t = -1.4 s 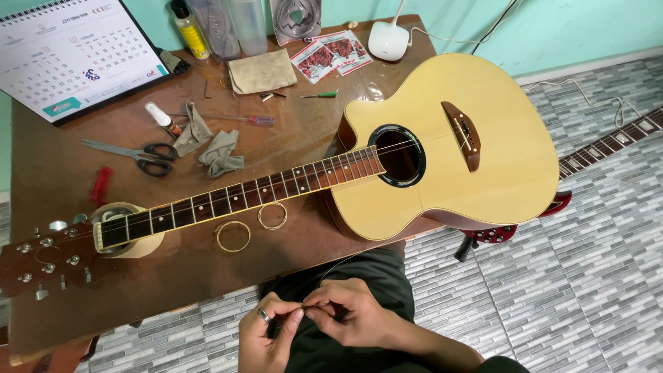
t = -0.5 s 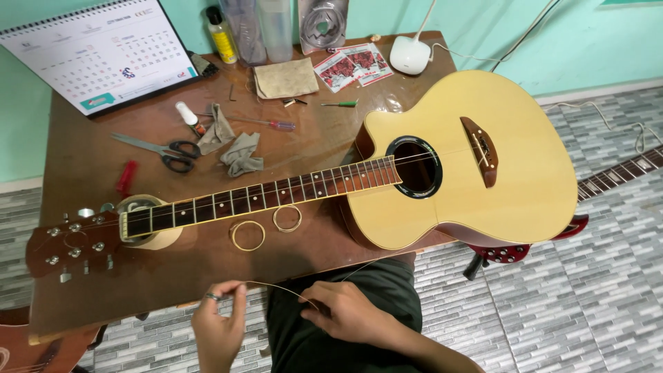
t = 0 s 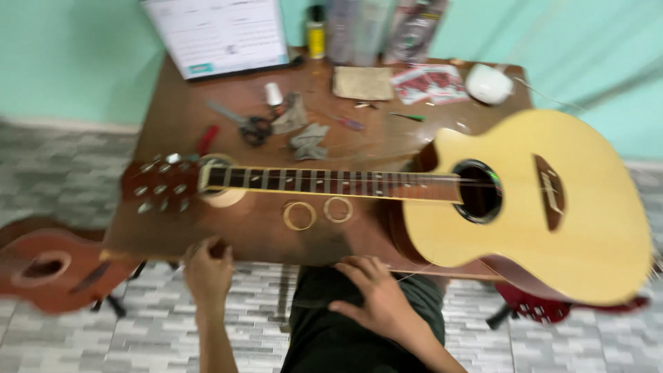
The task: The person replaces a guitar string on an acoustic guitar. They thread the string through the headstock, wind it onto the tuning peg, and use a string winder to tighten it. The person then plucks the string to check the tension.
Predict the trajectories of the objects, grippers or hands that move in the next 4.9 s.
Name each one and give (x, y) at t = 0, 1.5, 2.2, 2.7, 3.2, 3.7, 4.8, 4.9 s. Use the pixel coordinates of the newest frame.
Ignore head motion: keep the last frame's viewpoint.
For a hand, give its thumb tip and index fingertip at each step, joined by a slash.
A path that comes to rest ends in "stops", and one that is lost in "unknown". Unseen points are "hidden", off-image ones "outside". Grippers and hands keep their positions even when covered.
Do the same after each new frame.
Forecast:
thin steel guitar string: (329, 178) (291, 180) (293, 182) (284, 175) (298, 178) (289, 177) (295, 178) (295, 177)
left hand: (228, 250)/(220, 240) (142, 172)/(148, 179) (139, 167)/(143, 171) (147, 170)/(151, 167) (148, 160)/(149, 159) (161, 156)/(163, 153) stops
right hand: (330, 305)/(338, 265) (397, 193)/(397, 185) (398, 195)/(403, 190) (295, 187)/(293, 181) (224, 174)/(228, 173) stops

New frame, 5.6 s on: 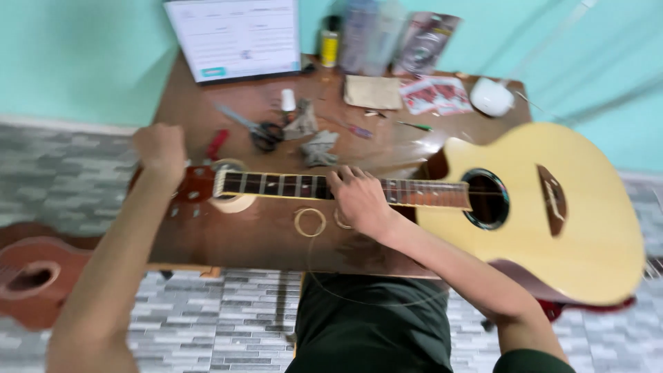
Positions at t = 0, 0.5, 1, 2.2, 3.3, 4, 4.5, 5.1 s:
thin steel guitar string: (326, 183) (340, 180) (340, 181) (335, 180) (335, 181) (330, 181) (329, 181) (335, 183)
left hand: (162, 143)/(168, 147) (163, 156)/(162, 161) (166, 162)/(154, 159) (166, 154)/(160, 154) (166, 162)/(153, 155) (159, 163)/(156, 157) (165, 158)/(164, 152) (157, 163)/(157, 163)
right hand: (340, 192)/(336, 183) (404, 195)/(409, 192) (405, 197)/(408, 192) (401, 198)/(405, 193) (399, 203)/(405, 197) stops

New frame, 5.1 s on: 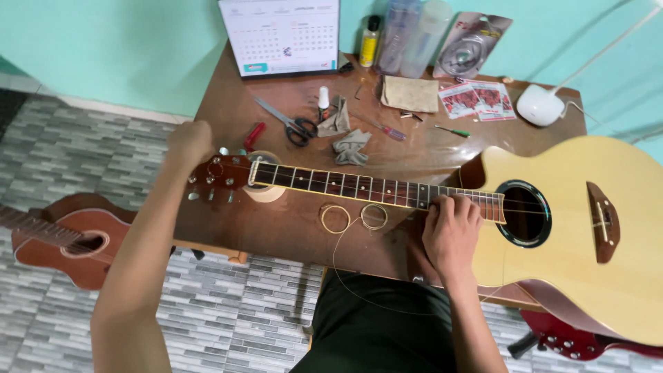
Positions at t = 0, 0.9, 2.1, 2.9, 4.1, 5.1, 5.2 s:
left hand: (203, 151)/(203, 151) (206, 152)/(215, 153) (212, 149)/(213, 150) (212, 152)/(218, 152) (206, 147)/(202, 147) (206, 146)/(214, 149) (206, 149)/(219, 148)

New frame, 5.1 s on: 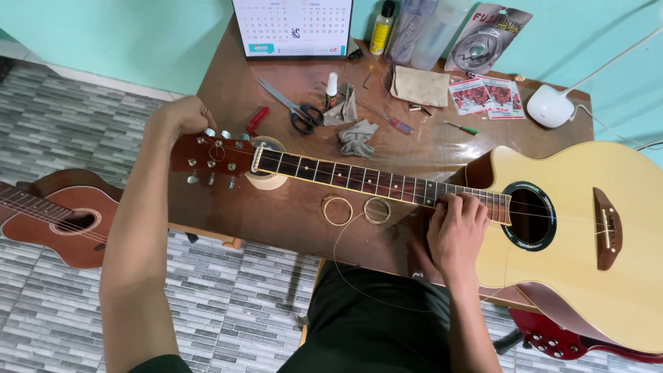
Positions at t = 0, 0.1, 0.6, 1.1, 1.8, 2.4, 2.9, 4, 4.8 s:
left hand: (205, 126)/(213, 130) (206, 129)/(219, 129) (210, 129)/(211, 128) (203, 135)/(216, 129) (216, 130)/(212, 125) (206, 133)/(215, 125) (205, 134)/(210, 127) (219, 134)/(212, 130) (209, 131)/(204, 125)

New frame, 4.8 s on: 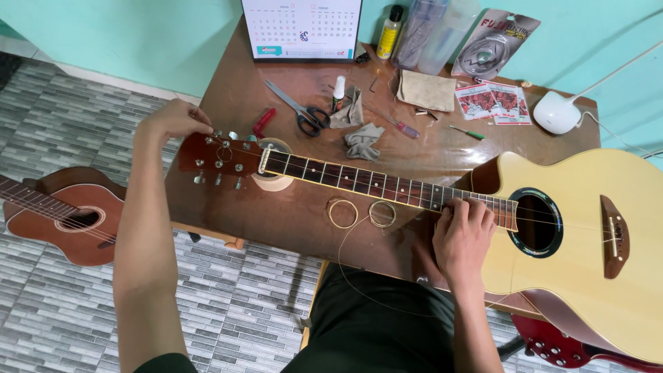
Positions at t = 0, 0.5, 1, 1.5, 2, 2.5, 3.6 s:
left hand: (217, 132)/(212, 126) (215, 131)/(224, 128) (225, 133)/(219, 130) (216, 136)/(224, 130) (220, 133)/(220, 128) (216, 131)/(220, 125) (200, 133)/(194, 128)
right hand: (447, 211)/(452, 206) (446, 211)/(452, 207) (446, 211)/(452, 206) (447, 212)/(453, 207) (447, 211)/(452, 206) (447, 211)/(453, 205) (383, 202)/(386, 199)

